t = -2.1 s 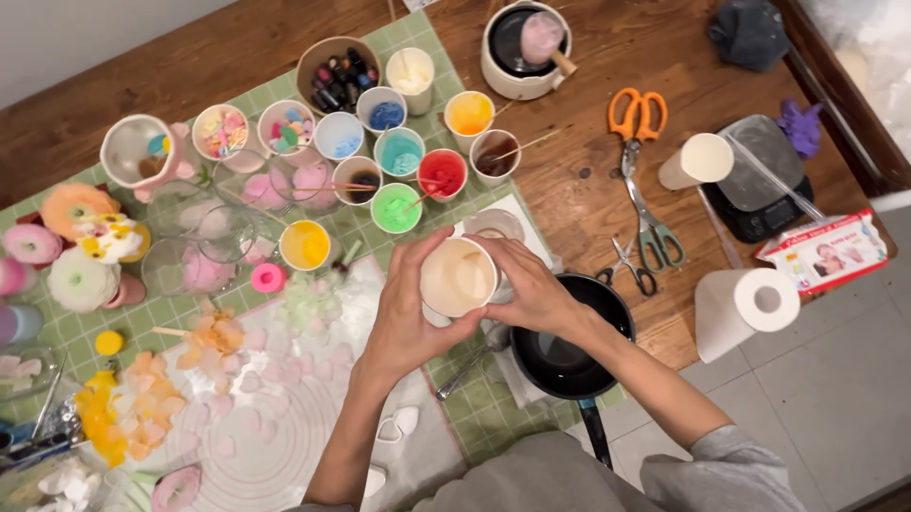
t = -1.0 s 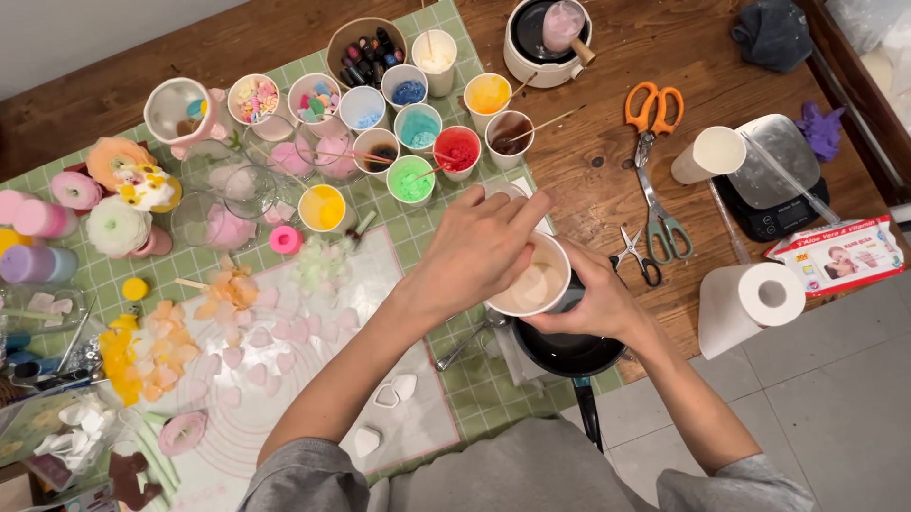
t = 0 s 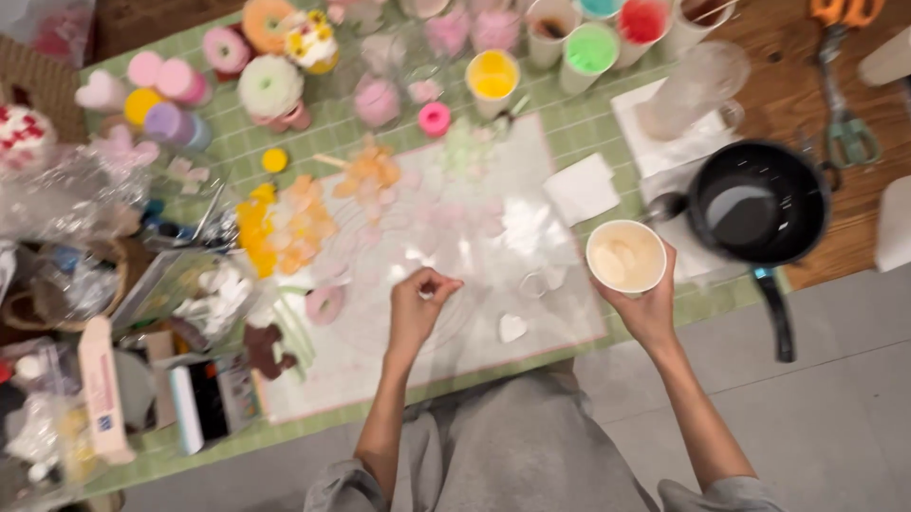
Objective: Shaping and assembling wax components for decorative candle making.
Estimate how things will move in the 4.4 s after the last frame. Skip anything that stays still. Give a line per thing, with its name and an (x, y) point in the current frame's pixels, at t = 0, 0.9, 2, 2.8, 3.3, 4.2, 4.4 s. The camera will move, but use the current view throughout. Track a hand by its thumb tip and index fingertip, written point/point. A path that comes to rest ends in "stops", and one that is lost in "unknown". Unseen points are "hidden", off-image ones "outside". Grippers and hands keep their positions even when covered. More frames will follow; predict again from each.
paper cup of cream wax: (626, 257) (475, 332) (426, 314) stops
left hand: (459, 280)/(445, 286) (399, 372)/(392, 371) (215, 406)/(217, 394) (207, 380)/(202, 376) (214, 311)/(215, 300) (173, 307)/(174, 303) (198, 304)/(195, 298)
right hand: (593, 280)/(641, 236) (452, 364)/(467, 323) (415, 355)/(425, 318) (415, 354)/(435, 298) (353, 410)/(344, 407) (335, 335)/(328, 325) (334, 337)/(327, 328)

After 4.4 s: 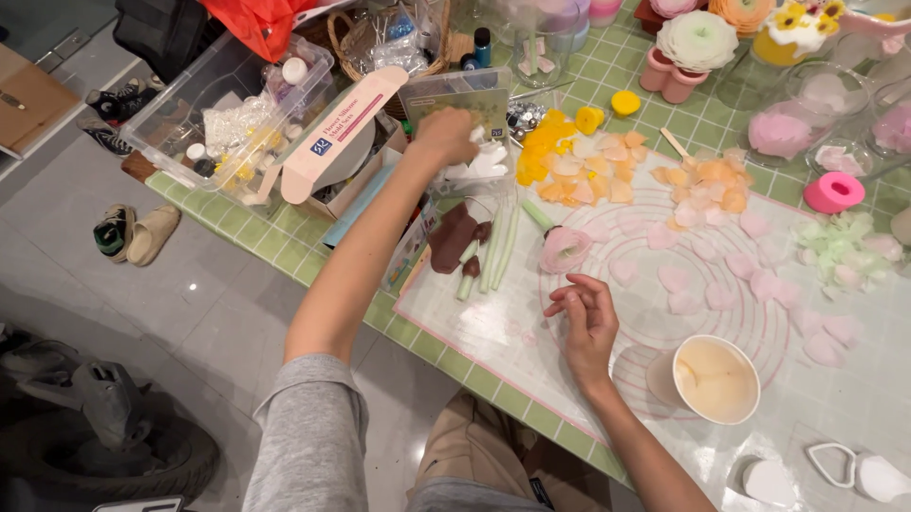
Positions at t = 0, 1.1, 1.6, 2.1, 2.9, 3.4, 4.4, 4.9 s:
left hand: (465, 141)/(465, 135) (470, 122)/(467, 99) (453, 119)/(483, 82) (476, 149)/(485, 105) (432, 135)/(429, 129) (437, 142)/(440, 138) (431, 147)/(434, 140) (422, 130)/(430, 126)

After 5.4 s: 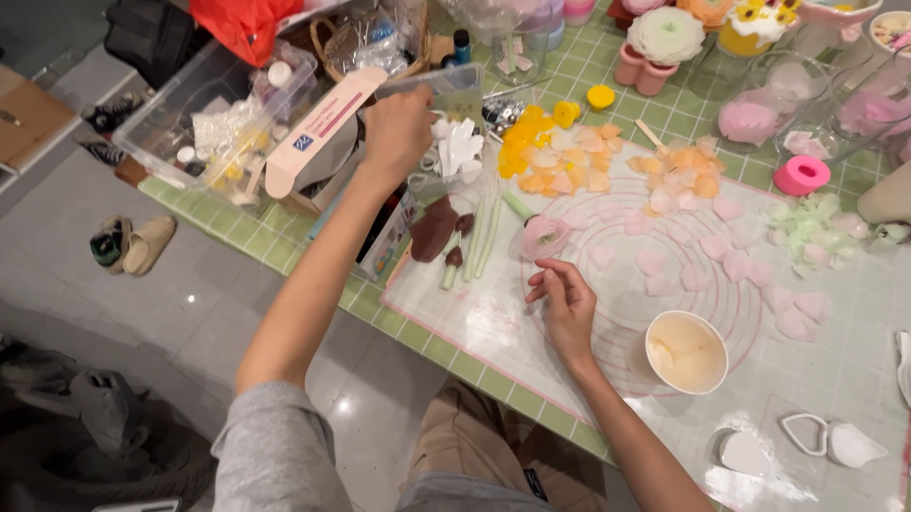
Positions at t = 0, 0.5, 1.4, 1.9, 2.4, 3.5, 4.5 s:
large white wing-shaped cutter: hidden hidden (422, 141) (501, 255) (511, 281) (510, 286) (522, 287)
left hand: (430, 115)/(426, 105) (437, 158)/(428, 146) (436, 117)/(404, 119) (502, 213)/(493, 211) (471, 157)/(491, 139) (455, 163)/(457, 153) (549, 354)/(545, 346)
right hand: (548, 273)/(538, 264) (549, 272)/(538, 265) (545, 271)/(536, 265) (537, 276)/(538, 255) (522, 286)/(518, 276) (518, 286)/(513, 278) (655, 392)/(786, 386)

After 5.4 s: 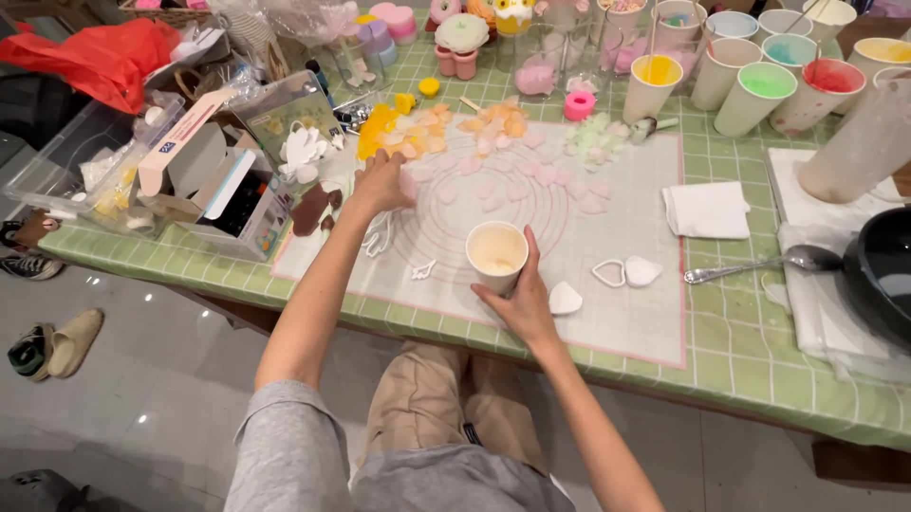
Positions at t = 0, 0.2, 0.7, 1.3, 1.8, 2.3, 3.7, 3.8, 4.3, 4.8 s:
pink wax flower: (408, 182) (403, 181) (401, 184) (393, 173) (408, 105) (476, 85) stops
left hand: (412, 207)/(403, 160) (409, 200)/(399, 161) (400, 191)/(401, 168) (394, 194)/(394, 159) (412, 122)/(412, 89) (473, 93)/(484, 71) (419, 163)/(413, 157) (431, 161)/(428, 153) (445, 163)/(440, 156) (363, 151)/(364, 146)
right hand: (474, 289)/(530, 226) (473, 288)/(532, 227) (479, 285)/(530, 226) (480, 290)/(499, 264) (515, 275)/(590, 205) (596, 217)/(637, 169) (597, 210)/(601, 194) stops

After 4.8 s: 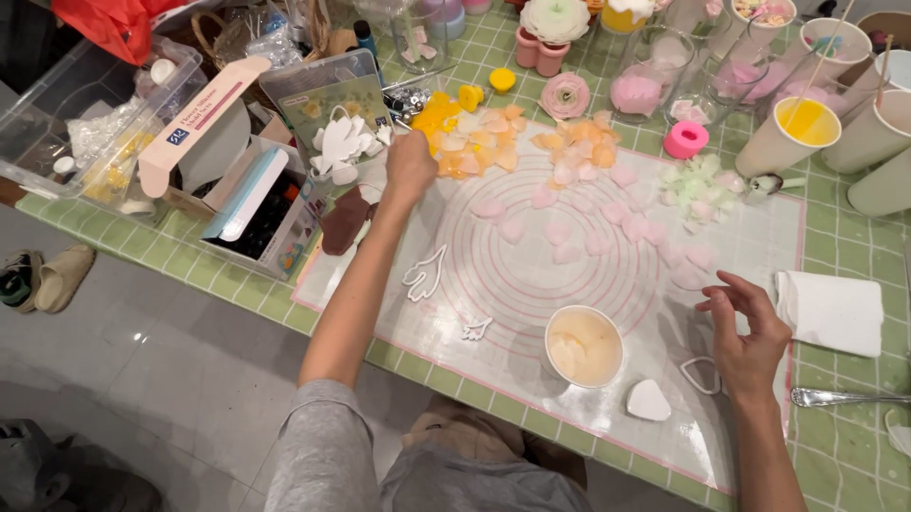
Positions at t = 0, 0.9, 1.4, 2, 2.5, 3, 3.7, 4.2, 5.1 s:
left hand: (422, 155)/(424, 149) (471, 173)/(466, 155) (491, 191)/(470, 153) (490, 121)/(485, 103) (467, 98)/(461, 87) (479, 130)/(462, 125) (466, 135)/(462, 125) (502, 106)/(496, 94) (477, 164)/(475, 143)
right hand: (716, 294)/(722, 274) (714, 295)/(716, 279) (713, 297)/(712, 281) (711, 299)/(708, 284) (707, 300)/(706, 283) (704, 302)/(704, 284) stops

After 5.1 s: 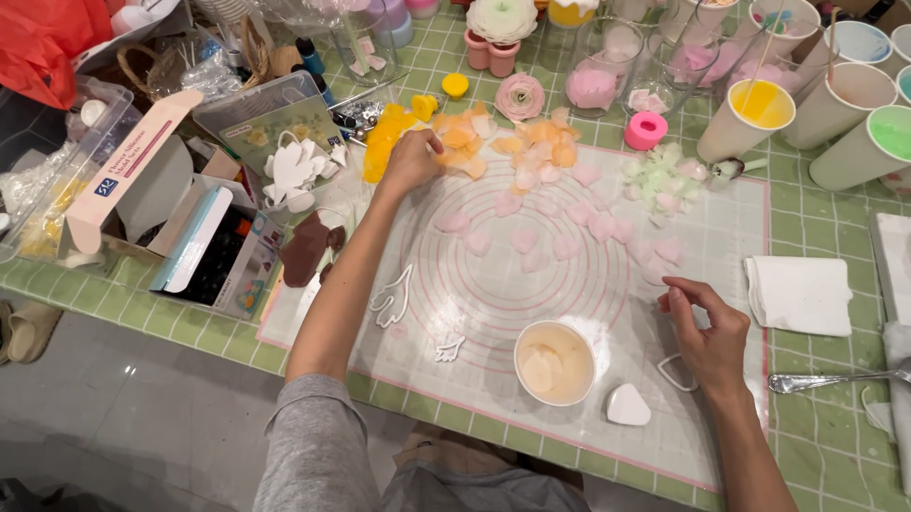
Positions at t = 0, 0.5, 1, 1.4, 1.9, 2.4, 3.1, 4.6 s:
left hand: (441, 171)/(436, 150) (455, 117)/(450, 111) (431, 119)/(431, 114) (422, 122)/(419, 118) (434, 147)/(429, 139) (420, 145)/(411, 130) (438, 165)/(435, 149) (464, 113)/(453, 99)

